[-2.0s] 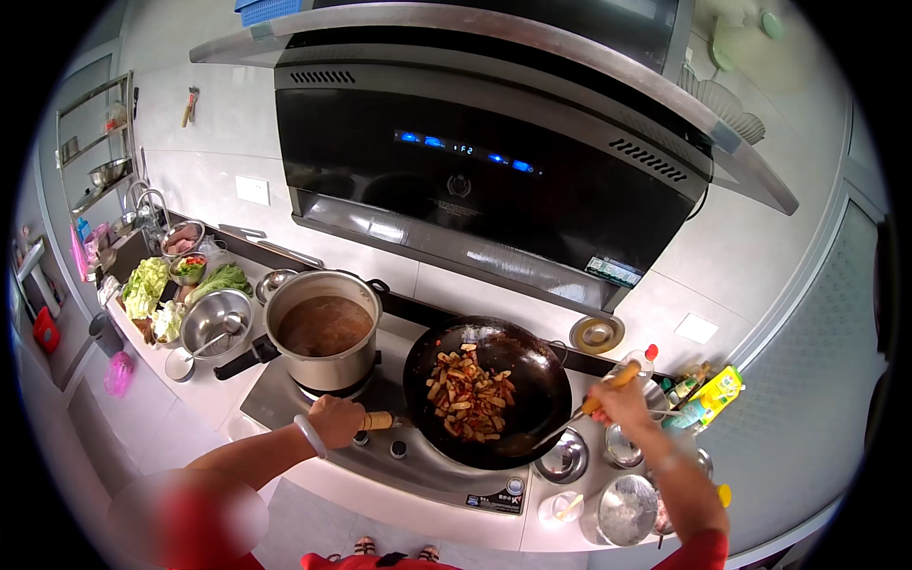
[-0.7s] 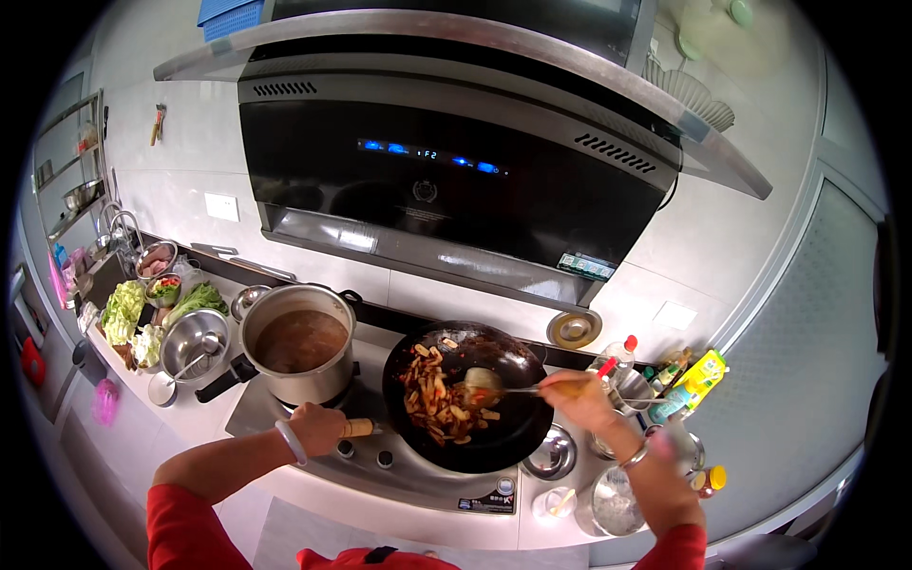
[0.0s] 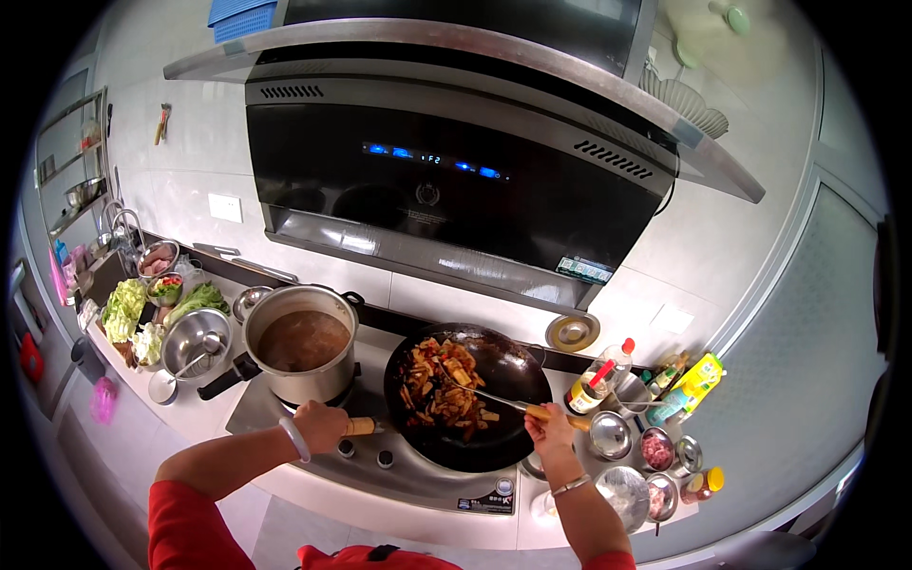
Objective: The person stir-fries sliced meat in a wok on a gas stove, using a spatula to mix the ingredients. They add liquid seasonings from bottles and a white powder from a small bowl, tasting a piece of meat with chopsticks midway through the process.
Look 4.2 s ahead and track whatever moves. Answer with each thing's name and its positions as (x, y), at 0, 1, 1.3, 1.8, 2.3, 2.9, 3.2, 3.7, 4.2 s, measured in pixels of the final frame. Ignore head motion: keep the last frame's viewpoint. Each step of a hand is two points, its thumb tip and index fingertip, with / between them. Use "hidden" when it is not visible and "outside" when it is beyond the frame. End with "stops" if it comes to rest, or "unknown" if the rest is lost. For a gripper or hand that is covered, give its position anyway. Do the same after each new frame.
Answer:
metal spatula with wooden handle: (510, 403) (514, 379) (487, 418) (483, 411) (467, 386) (508, 408) (538, 379) (498, 374) (528, 419)
right hand: (548, 400)/(541, 404) (519, 401)/(517, 395) (510, 445)/(493, 436) (516, 440)/(503, 435) (475, 390)/(477, 385) (532, 386)/(532, 391) (555, 353)/(559, 358) (510, 379)/(509, 375) (550, 393)/(550, 403)

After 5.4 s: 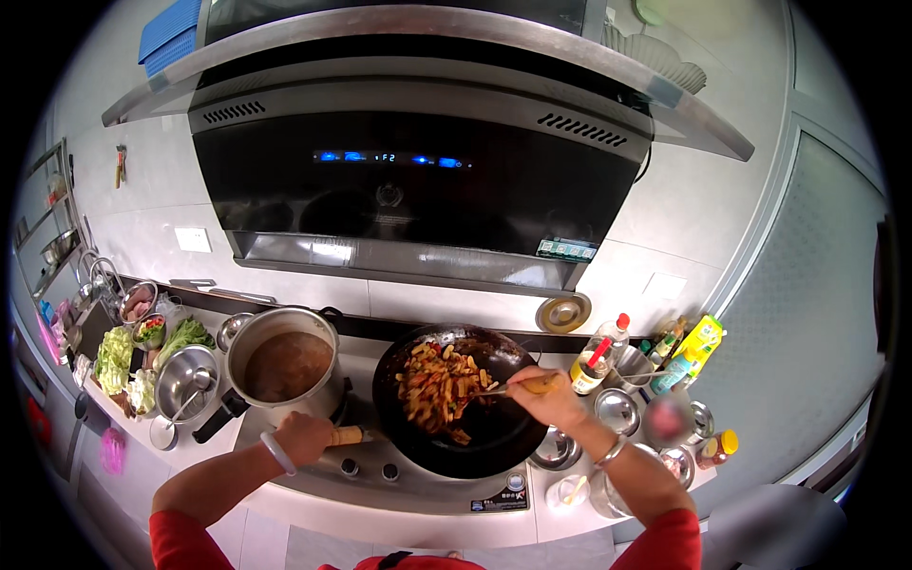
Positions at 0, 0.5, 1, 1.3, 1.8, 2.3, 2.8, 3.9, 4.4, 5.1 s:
metal spatula with wooden handle: (499, 392) (489, 373) (505, 409) (564, 399) (535, 387) (512, 380) (488, 383) (499, 445) stops
left hand: (318, 442)/(318, 438) (319, 443)/(319, 436) (318, 443)/(320, 436) (319, 441)/(320, 436) (320, 436)/(320, 433) (315, 439)/(318, 430) (316, 439)/(317, 434) (303, 445)/(303, 432) (298, 466)/(291, 438) (314, 454)/(309, 425)
right hand: (512, 385)/(514, 382) (503, 384)/(502, 378) (520, 423)/(512, 417) (575, 362)/(581, 371) (562, 361)/(562, 366) (525, 381)/(525, 378) (500, 417)/(495, 407) (607, 450)/(604, 446) (705, 389)/(704, 389) (504, 497)/(505, 491)

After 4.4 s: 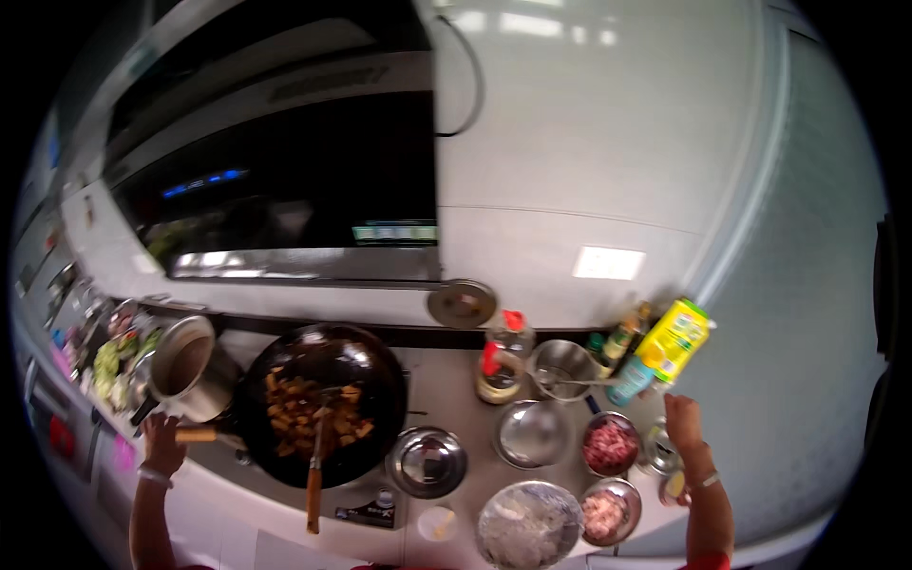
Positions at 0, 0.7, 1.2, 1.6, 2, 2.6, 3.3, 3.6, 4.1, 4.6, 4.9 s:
metal spatula with wooden handle: (316, 456) (318, 449) (340, 395) (349, 429) (373, 424) (361, 397) (307, 396) (283, 423) (250, 379) (340, 428) (311, 399)
black wok with wooden handle: (321, 405) (321, 405) (321, 405) (321, 405) (321, 405) (321, 405) (299, 404) stops
left hand: (183, 444)/(177, 421) (189, 435)/(184, 412) (273, 453)/(289, 480) (283, 455)/(304, 475) (288, 455)/(297, 468) (253, 476)/(246, 464) (194, 444)/(197, 438) stops
right hand: (660, 410)/(660, 408) (324, 508)/(327, 503) (328, 356)/(339, 367) (376, 418)/(376, 423) (422, 425)/(413, 429) (356, 374)/(371, 382) (314, 433)/(301, 423) (302, 460)/(289, 450) (237, 375)/(247, 371) (338, 386)/(352, 402) (317, 376)/(325, 390)

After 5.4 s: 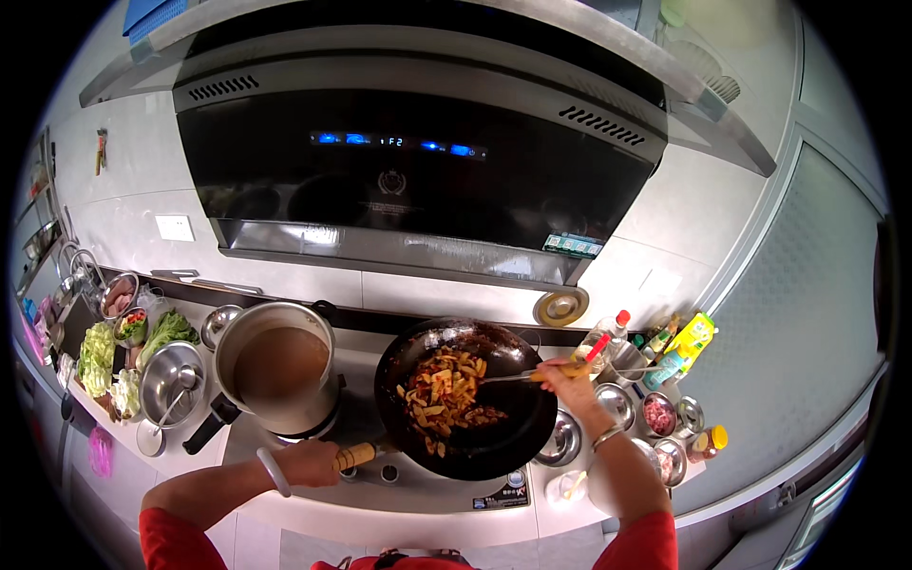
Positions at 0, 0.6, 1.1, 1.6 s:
metal spatula with wooden handle: (516, 378) (481, 415) (493, 454) (493, 454)
black wok with wooden handle: (465, 399) (465, 400) (467, 398) (521, 387)
left hand: (333, 477)/(327, 467) (336, 478)/(326, 467) (320, 481)/(336, 446) (477, 477)/(471, 453)
right hand: (542, 370)/(540, 370) (503, 458)/(495, 446) (598, 432)/(595, 430) (624, 429)/(624, 435)

